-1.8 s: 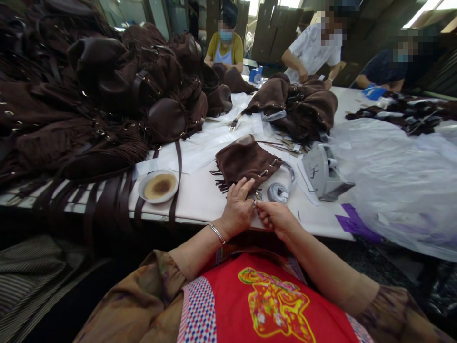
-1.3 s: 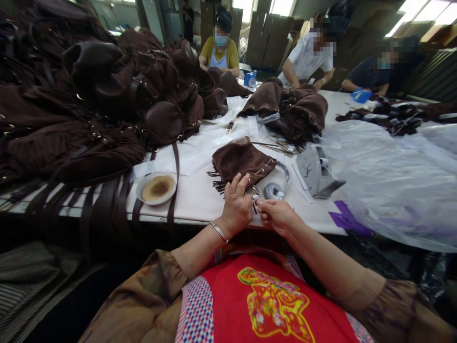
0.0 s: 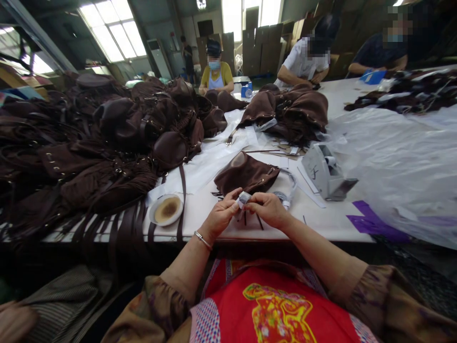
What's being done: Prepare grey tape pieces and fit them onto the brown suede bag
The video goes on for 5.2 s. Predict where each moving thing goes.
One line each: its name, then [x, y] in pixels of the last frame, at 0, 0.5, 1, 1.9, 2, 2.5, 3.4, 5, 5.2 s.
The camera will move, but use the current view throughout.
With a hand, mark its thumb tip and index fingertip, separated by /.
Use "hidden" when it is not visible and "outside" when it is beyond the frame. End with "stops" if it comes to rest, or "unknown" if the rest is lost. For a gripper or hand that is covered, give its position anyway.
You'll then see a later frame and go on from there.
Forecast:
grey tape roll: [281, 200] [281, 200] [271, 182] [263, 210] stops
small grey tape piece: [243, 199] [260, 225] [268, 225] [285, 171] stops
left hand: [240, 204]/[244, 213] [227, 189]/[221, 188] [253, 183]/[252, 180] [230, 194]/[233, 189] [248, 195]/[250, 190] [248, 194]/[245, 188] [241, 188]/[244, 188] [252, 193]/[258, 176] [253, 198]/[259, 176]
right hand: [244, 205]/[250, 211] [287, 179]/[287, 180] [254, 159]/[253, 156] [254, 185]/[246, 180] [251, 181]/[240, 165] [252, 180]/[246, 178] [271, 186]/[262, 175] [260, 190]/[251, 185] [262, 190]/[254, 188]

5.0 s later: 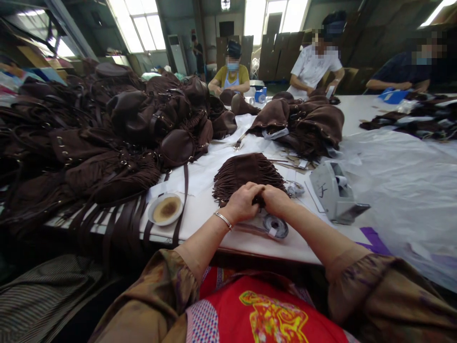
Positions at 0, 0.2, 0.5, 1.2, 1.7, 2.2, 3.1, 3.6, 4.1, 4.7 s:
left hand: [256, 205]/[264, 188] [257, 210]/[265, 189] [261, 209]/[263, 200] [247, 207]/[246, 192] [233, 189]/[233, 189] [217, 200]/[216, 190] [246, 197]/[249, 194] [241, 199]/[246, 195] [258, 197]/[256, 180] [259, 181]/[252, 182]
right hand: [264, 203]/[255, 196] [266, 202]/[258, 199] [274, 198]/[271, 197] [275, 198]/[277, 185] [277, 191]/[282, 197] unknown

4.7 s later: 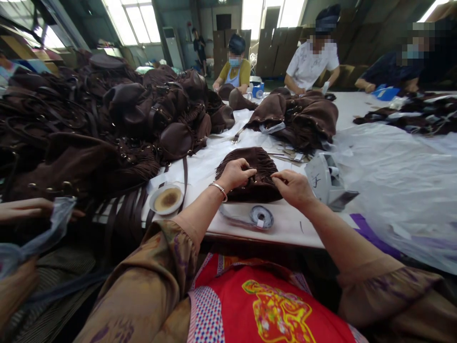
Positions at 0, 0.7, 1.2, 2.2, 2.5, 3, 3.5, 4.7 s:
brown suede fringed bag: [249, 173] [254, 171] [253, 170] [250, 171] [248, 172] [253, 175] [256, 177] [258, 180]
left hand: [256, 170]/[250, 171] [255, 165]/[252, 165] [257, 168]/[256, 169] [228, 182]/[230, 180] [221, 186]/[220, 185] [219, 184]/[222, 184] [230, 179]/[229, 180] [239, 176]/[236, 176]
right hand: [276, 179]/[271, 178] [267, 192]/[268, 184] [273, 196]/[277, 197] [243, 194]/[241, 194] [240, 194]/[238, 196] [244, 202]/[244, 206] [237, 200]/[239, 200] [242, 206]/[246, 211]

